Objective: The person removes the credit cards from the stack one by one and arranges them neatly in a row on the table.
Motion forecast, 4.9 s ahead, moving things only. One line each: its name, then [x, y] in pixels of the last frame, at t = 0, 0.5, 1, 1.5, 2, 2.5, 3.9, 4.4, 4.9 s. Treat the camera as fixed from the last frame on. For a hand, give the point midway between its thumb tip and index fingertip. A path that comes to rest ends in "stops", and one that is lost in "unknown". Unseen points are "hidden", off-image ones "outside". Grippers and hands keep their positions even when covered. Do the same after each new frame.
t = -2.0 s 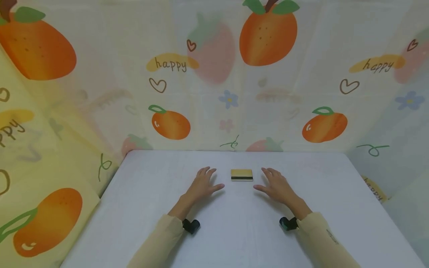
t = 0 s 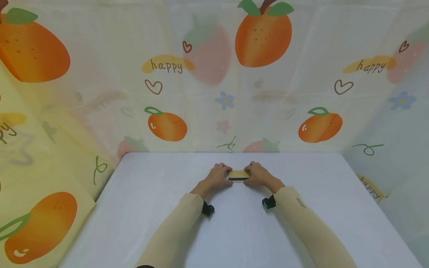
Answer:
gold card with black stripe: [239, 176] [238, 176] [237, 176] [231, 184] [215, 195] [194, 204] [168, 208] stops
left hand: [229, 176] [228, 176] [227, 177] [219, 185] [203, 196] [182, 204] [156, 210] stops
right hand: [240, 176] [240, 176] [239, 177] [232, 185] [216, 196] [195, 204] [171, 209] stops

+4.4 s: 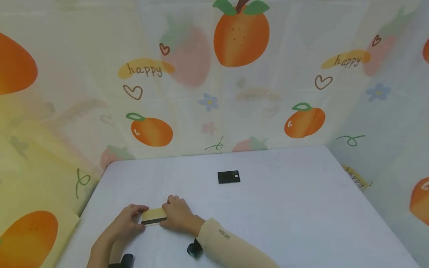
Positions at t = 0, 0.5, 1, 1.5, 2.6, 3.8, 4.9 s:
left hand: [145, 218] [145, 215] [157, 202] [174, 194] [207, 177] [219, 177] [217, 178]
right hand: [159, 216] [160, 215] [172, 212] [189, 200] [224, 176] [230, 176] [229, 176]

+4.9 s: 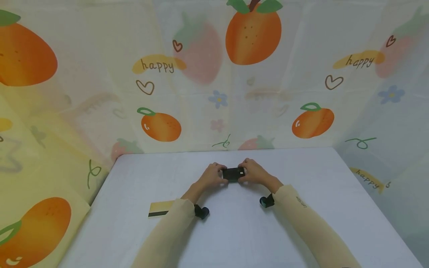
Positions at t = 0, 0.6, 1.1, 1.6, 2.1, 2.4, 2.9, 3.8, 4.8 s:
black chip card: [233, 173] [229, 180] [224, 184] [216, 189] [206, 194] [199, 197] [191, 202] [187, 205] [187, 206]
left hand: [223, 175] [218, 182] [213, 186] [205, 191] [195, 196] [188, 199] [181, 204] [177, 206] [176, 206]
right hand: [235, 174] [230, 181] [225, 184] [218, 190] [208, 195] [202, 197] [194, 203] [189, 205] [188, 206]

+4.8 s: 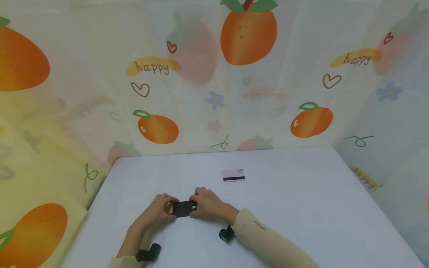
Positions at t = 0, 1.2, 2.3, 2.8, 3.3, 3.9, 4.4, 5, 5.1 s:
left hand: [175, 209] [194, 188] [221, 174] stops
right hand: [186, 208] [219, 185] [234, 174] stops

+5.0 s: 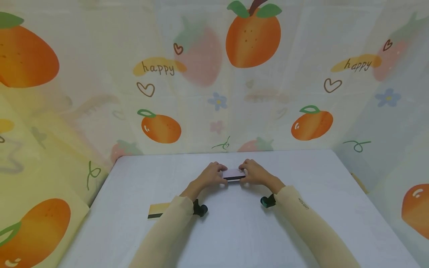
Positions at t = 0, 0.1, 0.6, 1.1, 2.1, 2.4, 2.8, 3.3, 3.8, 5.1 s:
pink card with black stripe: [234, 175] [234, 175] [234, 176] [232, 177] [226, 182] [224, 186] [220, 191] [216, 196] [212, 201] [210, 204]
left hand: [224, 175] [223, 175] [223, 177] [221, 178] [215, 183] [212, 187] [209, 193] [205, 198] [202, 203] [199, 205]
right hand: [235, 175] [235, 175] [235, 176] [234, 177] [228, 183] [226, 186] [222, 192] [218, 197] [215, 201] [212, 204]

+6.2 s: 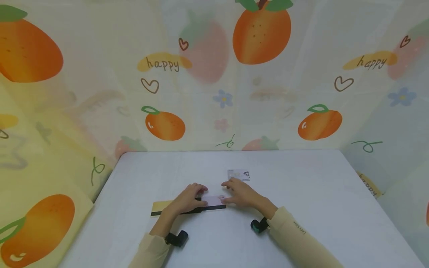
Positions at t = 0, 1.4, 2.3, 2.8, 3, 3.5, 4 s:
left hand: [204, 197] [226, 175] [228, 175] stops
right hand: [218, 193] [238, 175] [240, 175] stops

